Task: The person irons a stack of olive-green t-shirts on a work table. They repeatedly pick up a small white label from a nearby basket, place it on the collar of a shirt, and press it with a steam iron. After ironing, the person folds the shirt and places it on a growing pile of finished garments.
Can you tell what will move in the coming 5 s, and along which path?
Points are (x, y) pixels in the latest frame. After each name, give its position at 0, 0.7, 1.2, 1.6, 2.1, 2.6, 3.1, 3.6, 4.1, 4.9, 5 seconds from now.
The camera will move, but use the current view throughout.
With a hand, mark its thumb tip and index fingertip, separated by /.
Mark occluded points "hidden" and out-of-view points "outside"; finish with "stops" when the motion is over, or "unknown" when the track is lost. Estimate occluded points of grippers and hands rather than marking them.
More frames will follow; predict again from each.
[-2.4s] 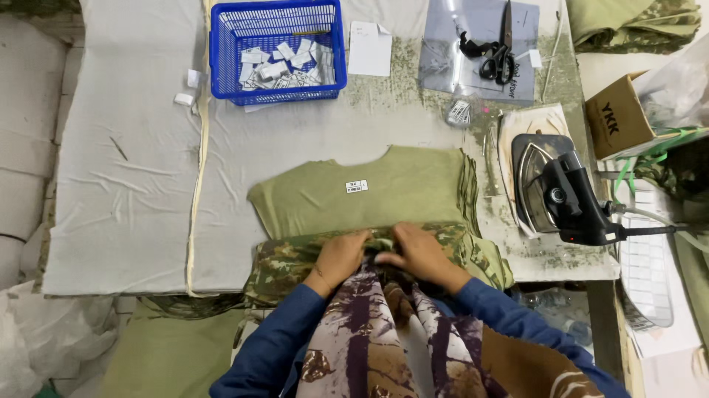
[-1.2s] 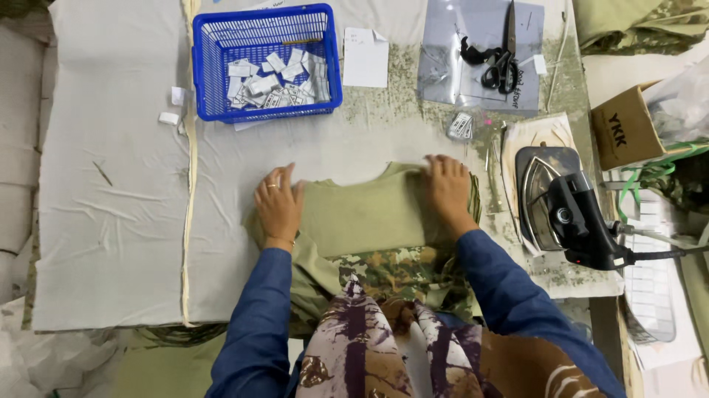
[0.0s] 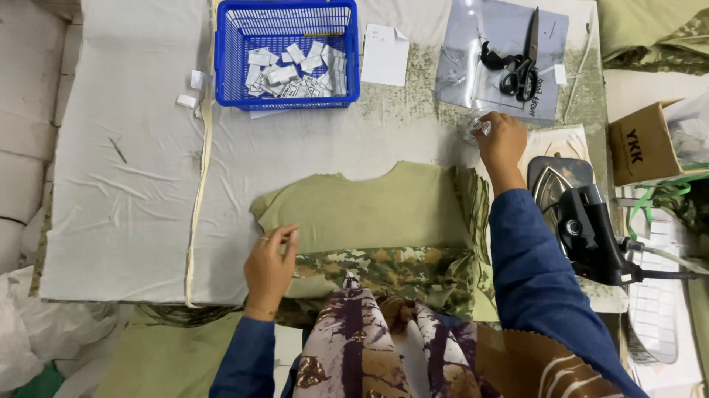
black steam iron: (578, 230) (578, 230) (578, 230) (578, 230) (578, 230) (569, 215) (372, 211) (567, 223) (573, 224) stops
olive-green shirt panel: hidden hidden hidden hidden hidden hidden hidden hidden (353, 258) (356, 259) (371, 264)
small white label: (483, 128) (378, 212) (367, 206) stops
left hand: (294, 234)/(295, 229) (365, 210)/(356, 203) (353, 213)/(316, 184) (352, 213)/(316, 182) (352, 207)/(325, 184) (302, 201)/(286, 184) (292, 222)/(279, 209) (331, 273)/(326, 272) (339, 275)/(331, 254) (330, 243)/(344, 227) (333, 243)/(345, 234)
right hand: (476, 132)/(483, 122) (382, 211)/(383, 204) (376, 207)/(394, 197) (374, 207)/(392, 197) (376, 207)/(395, 200) (552, 186)/(579, 188) (339, 222)/(344, 194) (567, 183)/(592, 196) (375, 253)/(363, 239) (345, 291)/(343, 274) (344, 327)/(350, 322)

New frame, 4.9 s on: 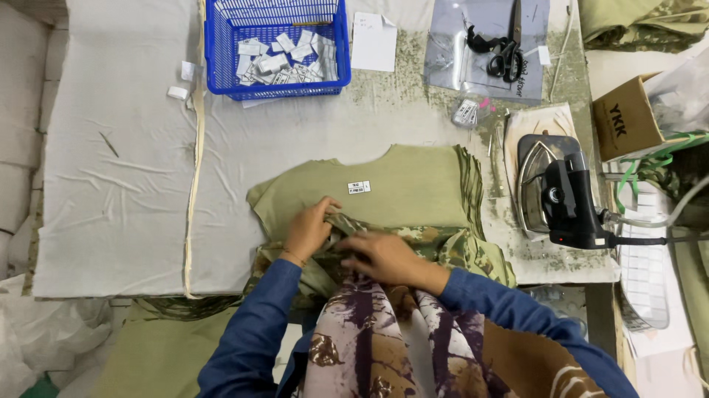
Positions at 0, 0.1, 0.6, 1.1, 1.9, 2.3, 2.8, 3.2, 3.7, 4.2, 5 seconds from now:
black steam iron: (561, 197) (561, 197) (561, 197) (561, 197) (561, 197) (561, 197) (561, 197) (561, 197) (561, 197) (561, 197) (374, 180)
olive-green shirt panel: (352, 238) (367, 243) (368, 219) (365, 198) (367, 189) (353, 193) stops
small white label: hidden hidden hidden hidden hidden (469, 104) (382, 167) (359, 185) stops
left hand: (326, 222)/(338, 206) (328, 223)/(340, 213) (329, 197)/(332, 201) (294, 173)/(294, 177) (364, 209)/(358, 182) (332, 193)/(320, 167) (321, 183)/(295, 165) (335, 189)/(303, 169) (349, 191)/(306, 164) (302, 181)/(275, 167) (293, 197)/(273, 178)
right hand: (343, 264)/(340, 249) (343, 299)/(349, 297) (414, 190)/(409, 181) (427, 157)/(430, 152) (403, 164)/(415, 140) (469, 108)/(471, 101) (377, 172)/(393, 163) (369, 184)/(390, 173) (367, 184)/(390, 174) (533, 143)/(571, 138) (346, 193)/(344, 165)

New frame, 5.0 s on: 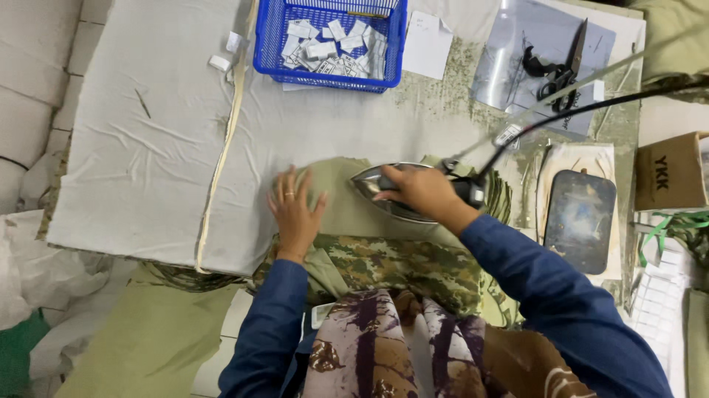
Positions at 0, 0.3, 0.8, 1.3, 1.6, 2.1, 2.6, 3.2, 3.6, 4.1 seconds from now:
black steam iron: (410, 191) (571, 217) (598, 233) stops
olive-green shirt panel: hidden hidden (366, 247) (395, 224) (391, 204) (384, 199) stops
small white label: hidden hidden hidden hidden hidden hidden (516, 131) (388, 185) (387, 188) (384, 188)
left hand: (325, 193)/(308, 170) (347, 280)/(343, 256) (345, 216)/(338, 217) (333, 218)/(317, 209) (338, 162)/(333, 162) (358, 166)/(354, 145) (366, 196)/(362, 169) (356, 186)/(334, 161) (377, 196)/(341, 160) (369, 193)/(340, 162)
right hand: (381, 201)/(384, 172) (560, 178)/(584, 175) (372, 256)/(384, 217) (490, 226)/(482, 217) (465, 173)/(471, 172) (443, 176)/(448, 163) (516, 133)/(518, 124) (389, 186)/(407, 178) (396, 195)/(418, 186) (446, 183)/(468, 170)

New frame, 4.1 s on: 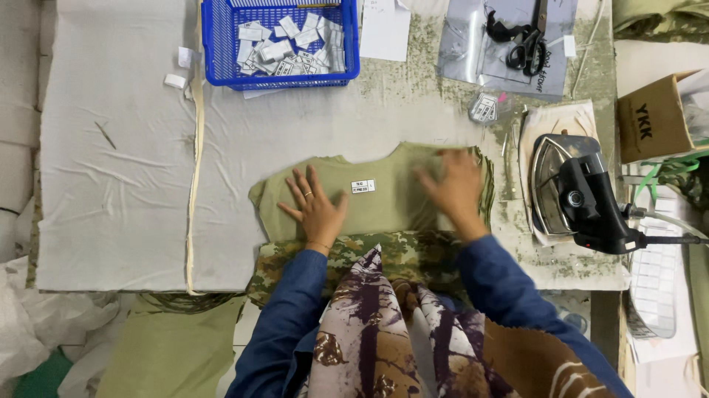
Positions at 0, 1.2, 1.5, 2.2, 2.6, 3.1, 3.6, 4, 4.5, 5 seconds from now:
black steam iron: (580, 198) (555, 191) (573, 196) stops
olive-green shirt panel: hidden hidden hidden (380, 256) (383, 255) (376, 255) (372, 194) (368, 197) (358, 196) (358, 196)
small white label: hidden hidden hidden hidden hidden hidden hidden hidden (482, 101) (410, 159)
left hand: (344, 194)/(310, 168) (350, 260)/(352, 255) (375, 285)/(344, 301) (379, 292)/(369, 274) (374, 287)/(371, 276) (282, 290)/(282, 291) (292, 159)/(286, 160) (344, 194)/(346, 168) (315, 185)/(293, 164) (313, 183)/(290, 163)
right hand: (419, 173)/(439, 155) (546, 149)/(572, 161) (537, 161)/(566, 146) (391, 276)/(392, 274) (399, 279)/(402, 269) (463, 269)/(450, 248) (461, 156)/(465, 144) (396, 186)/(396, 163) (484, 102)/(485, 97) (392, 158)/(406, 152)

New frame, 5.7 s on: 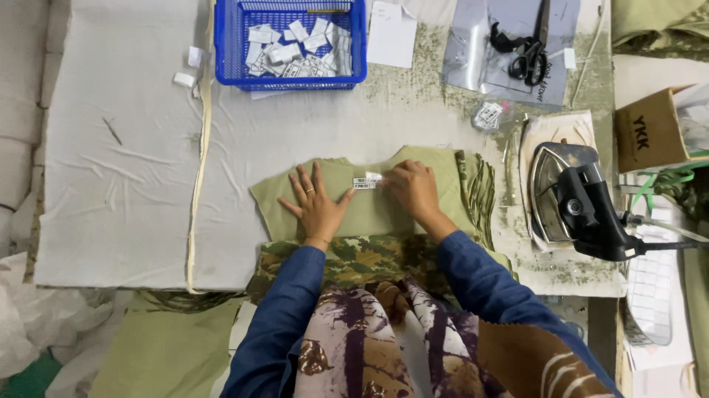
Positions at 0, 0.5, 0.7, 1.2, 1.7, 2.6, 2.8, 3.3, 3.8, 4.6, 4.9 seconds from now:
black steam iron: (578, 207) (578, 207) (578, 207) (578, 207) (578, 207) (562, 194) (446, 184) (484, 189) (572, 216) stops
olive-green shirt panel: hidden hidden hidden hidden hidden hidden hidden hidden hidden (374, 252) (382, 221)
left hand: (351, 192)/(315, 165) (350, 191)/(314, 165) (351, 193)/(314, 165) (354, 198)/(314, 165) (354, 199)/(314, 166) (295, 192)/(270, 175) (287, 189)/(263, 176) (336, 236)/(329, 222) (372, 263)/(369, 259) (360, 246)/(366, 239) (312, 224)/(308, 214)
right hand: (389, 184)/(389, 180) (394, 174)/(404, 166) (372, 190)/(386, 181) (371, 192)/(387, 183) (372, 194)/(388, 183) (547, 162)/(568, 158) (411, 189)/(423, 163) (449, 168)/(466, 155) (462, 221)/(459, 193) (377, 252)/(387, 244) (462, 204)/(458, 197)

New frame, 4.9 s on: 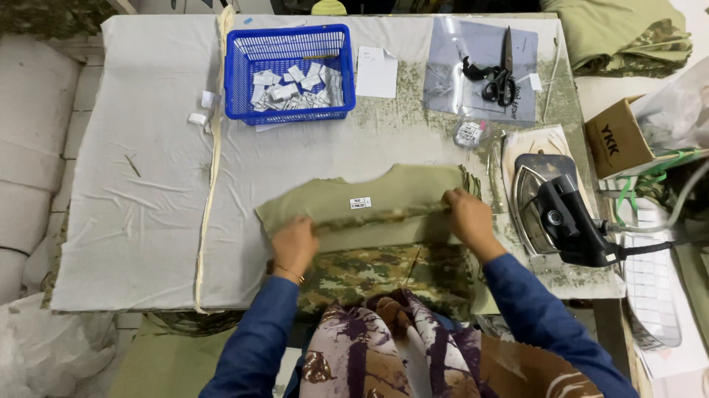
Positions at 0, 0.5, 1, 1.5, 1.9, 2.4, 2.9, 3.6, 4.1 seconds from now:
black steam iron: (558, 219) (558, 219) (558, 219) (558, 219) (558, 219) (558, 219) (558, 219) (545, 206) (354, 205)
olive-green shirt panel: (379, 230) (372, 213) (357, 212) stops
small white label: hidden hidden hidden (470, 126) (367, 183) (357, 200) stops
left hand: (314, 236)/(310, 228) (295, 180)/(293, 182) (317, 198)/(292, 181) (331, 212)/(316, 191) (329, 202)/(308, 184) (347, 206)/(305, 184) (347, 207)/(307, 184) (299, 207)/(278, 192) (271, 214)/(262, 204)
right hand: (452, 210)/(448, 204) (453, 175)/(452, 169) (432, 159)/(438, 140) (471, 129)/(472, 124) (372, 191)/(370, 184) (368, 202)/(380, 193) (368, 202)/(380, 192) (535, 168)/(556, 174) (316, 217)/(314, 189)

